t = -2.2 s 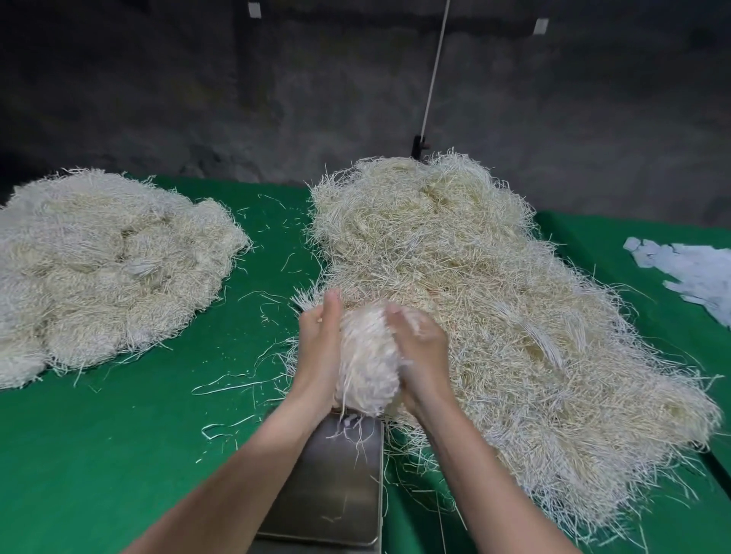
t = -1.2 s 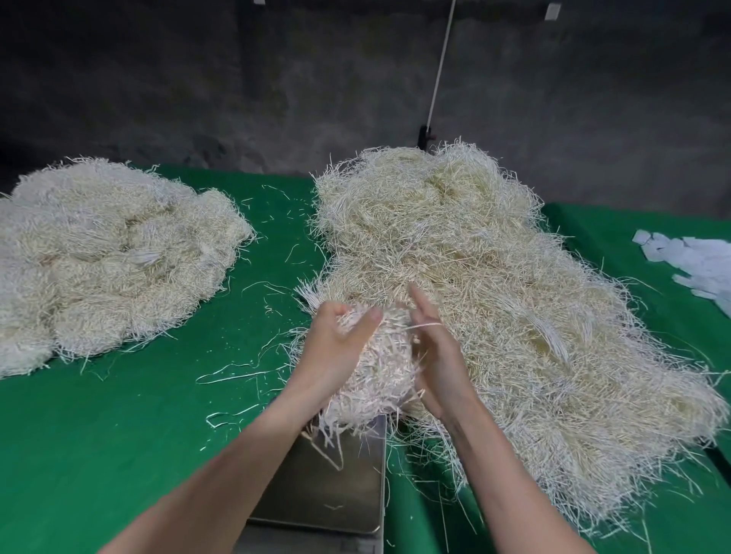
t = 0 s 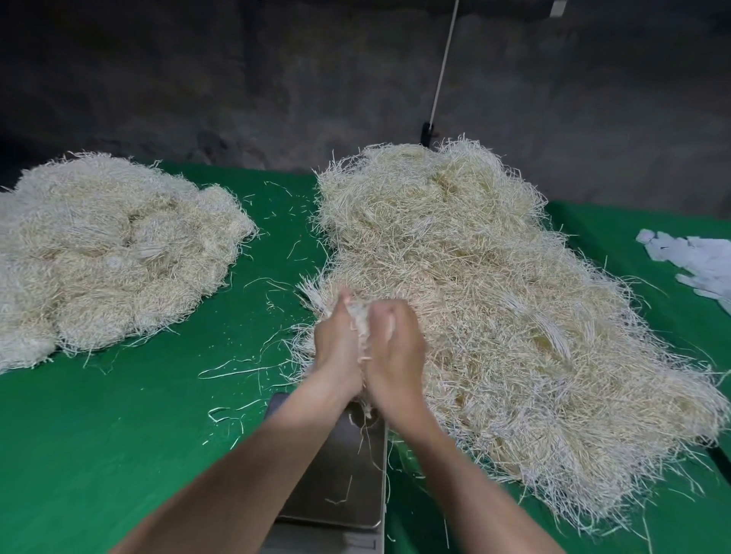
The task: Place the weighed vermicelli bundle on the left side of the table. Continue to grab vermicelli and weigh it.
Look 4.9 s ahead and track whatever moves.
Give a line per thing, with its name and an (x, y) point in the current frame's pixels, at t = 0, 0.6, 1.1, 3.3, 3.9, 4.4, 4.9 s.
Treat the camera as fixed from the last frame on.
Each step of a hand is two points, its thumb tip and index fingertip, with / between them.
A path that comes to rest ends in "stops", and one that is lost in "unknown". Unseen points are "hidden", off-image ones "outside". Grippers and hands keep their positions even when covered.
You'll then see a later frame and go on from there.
pale vermicelli bundle: (361, 343) (348, 365) (340, 361) hidden (83, 193) hidden hidden
left hand: (356, 296)/(376, 319) (300, 286)/(312, 307) (320, 291)/(339, 300) unknown
right hand: (378, 297)/(367, 311) (379, 309)/(365, 290) (371, 312)/(353, 333) unknown

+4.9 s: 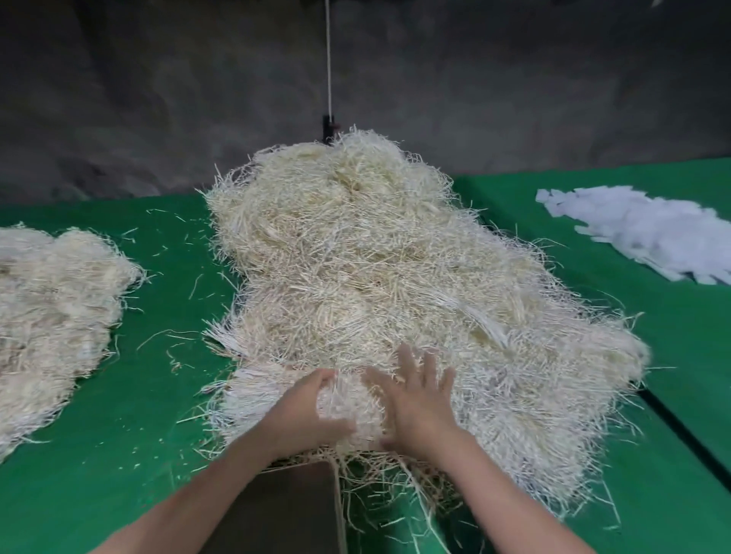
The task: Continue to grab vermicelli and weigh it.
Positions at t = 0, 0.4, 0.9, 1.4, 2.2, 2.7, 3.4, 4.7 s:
pale vermicelli bundle: (356, 406) (408, 365) (451, 293) (416, 260) (391, 286) (413, 282) (365, 236) (365, 246)
left hand: (361, 426)/(337, 367) (390, 356)/(411, 348) (477, 321)/(459, 267) (391, 256)/(386, 240) (361, 256)/(368, 258) (400, 293)/(390, 278) (363, 221)/(356, 211) (368, 205)/(344, 211)
right hand: (381, 432)/(366, 353) (440, 372)/(418, 304) (436, 248)/(430, 243) (432, 286)/(424, 275) (403, 353)/(402, 337) (437, 234)/(433, 222) (440, 346)/(435, 321) (459, 335)/(446, 309)

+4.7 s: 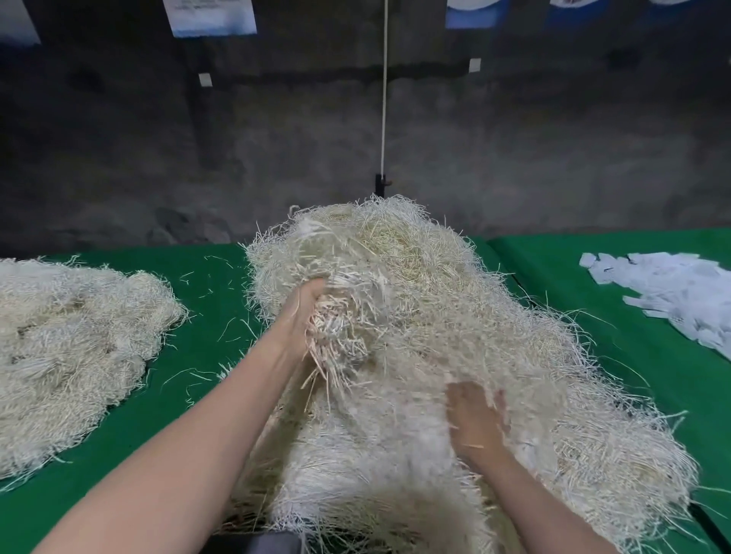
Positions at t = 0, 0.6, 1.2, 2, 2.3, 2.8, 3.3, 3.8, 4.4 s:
pale vermicelli bundle: (340, 314) (343, 365) (266, 311) outside outside outside outside outside outside
left hand: (342, 277)/(332, 278) (372, 352)/(373, 355) (242, 321)/(252, 319) (194, 532)/(231, 459) (99, 461)/(118, 430) (151, 484)/(153, 506) outside/(164, 533) outside/(164, 547) outside/(83, 552)
right hand: (458, 411)/(447, 379) (372, 377)/(367, 379) (461, 410)/(458, 368) (178, 472)/(180, 477) (245, 467)/(304, 456) (99, 548)/(164, 521) outside/(283, 512) outside/(264, 521) outside/(261, 506)

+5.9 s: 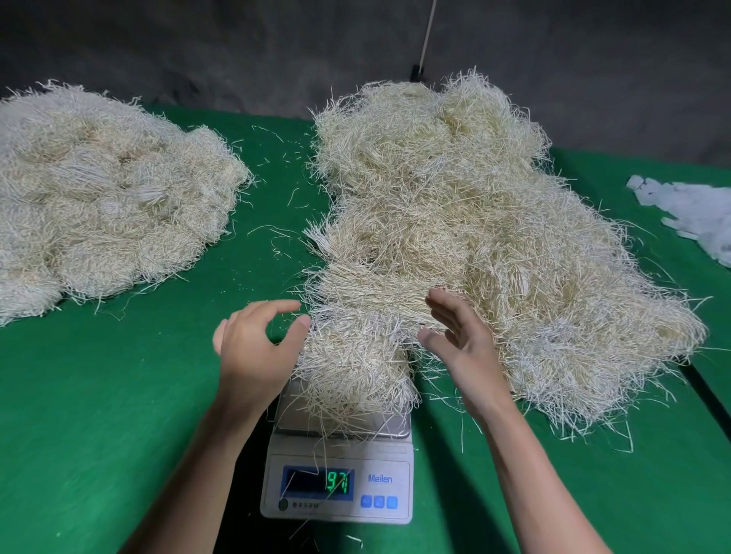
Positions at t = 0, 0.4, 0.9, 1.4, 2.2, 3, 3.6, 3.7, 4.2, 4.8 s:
pale vermicelli bundle: (354, 371) (361, 378) (394, 269) (402, 217) (370, 264) (394, 268) (392, 272) (394, 276) (409, 253) (407, 282)
left hand: (305, 310)/(296, 298) (350, 329)/(361, 326) (356, 238)/(346, 219) (333, 247)/(403, 268) (355, 207)/(373, 233) (373, 249)/(390, 265) (375, 223)/(342, 236) (376, 225)/(346, 232) (397, 214)/(396, 235) (379, 227)/(389, 259)
right hand: (411, 331)/(424, 288) (363, 332)/(385, 338) (415, 219)/(408, 245) (412, 187)/(409, 199) (371, 241)/(349, 261) (403, 251)/(392, 274) (408, 280)/(403, 282) (430, 262)/(427, 231) (430, 212)/(412, 223) (417, 251)/(407, 262)

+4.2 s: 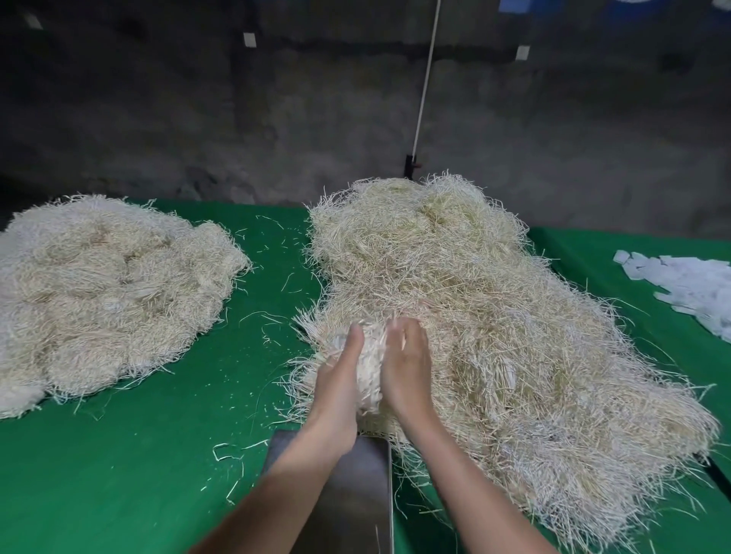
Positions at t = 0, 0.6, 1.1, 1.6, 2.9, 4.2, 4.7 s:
pale vermicelli bundle: (370, 366) (371, 392) (361, 398) (354, 358) (365, 382) (377, 404) (382, 415)
left hand: (361, 322)/(369, 335) (351, 328)/(365, 358) (371, 329)/(370, 362) (339, 310)/(354, 331) (355, 325)/(370, 346) (332, 348)/(355, 367) (313, 370)/(338, 403)
right hand: (396, 317)/(381, 327) (389, 352)/(377, 366) (382, 327)/(377, 311) (353, 352)/(347, 370) (365, 366)/(361, 355) (368, 343)/(355, 361) (359, 362)/(344, 370)

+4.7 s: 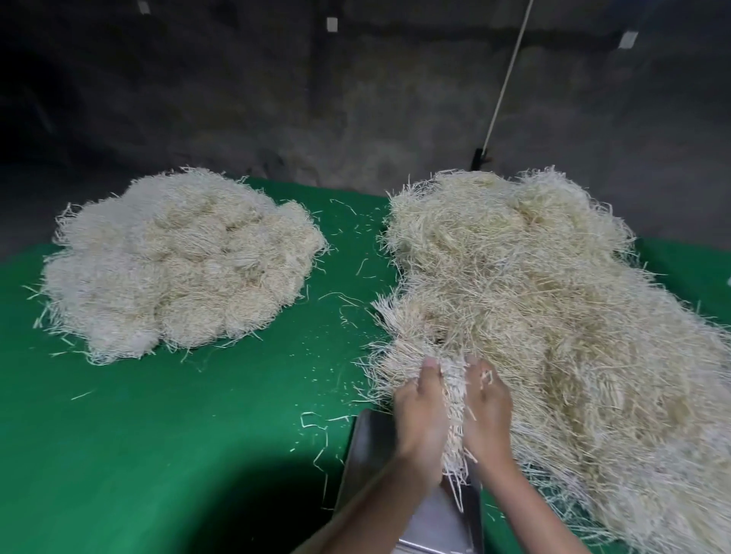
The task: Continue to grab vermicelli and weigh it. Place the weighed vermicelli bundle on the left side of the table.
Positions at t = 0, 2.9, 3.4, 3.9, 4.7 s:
pale vermicelli bundle: (453, 411) (230, 228) hidden hidden hidden

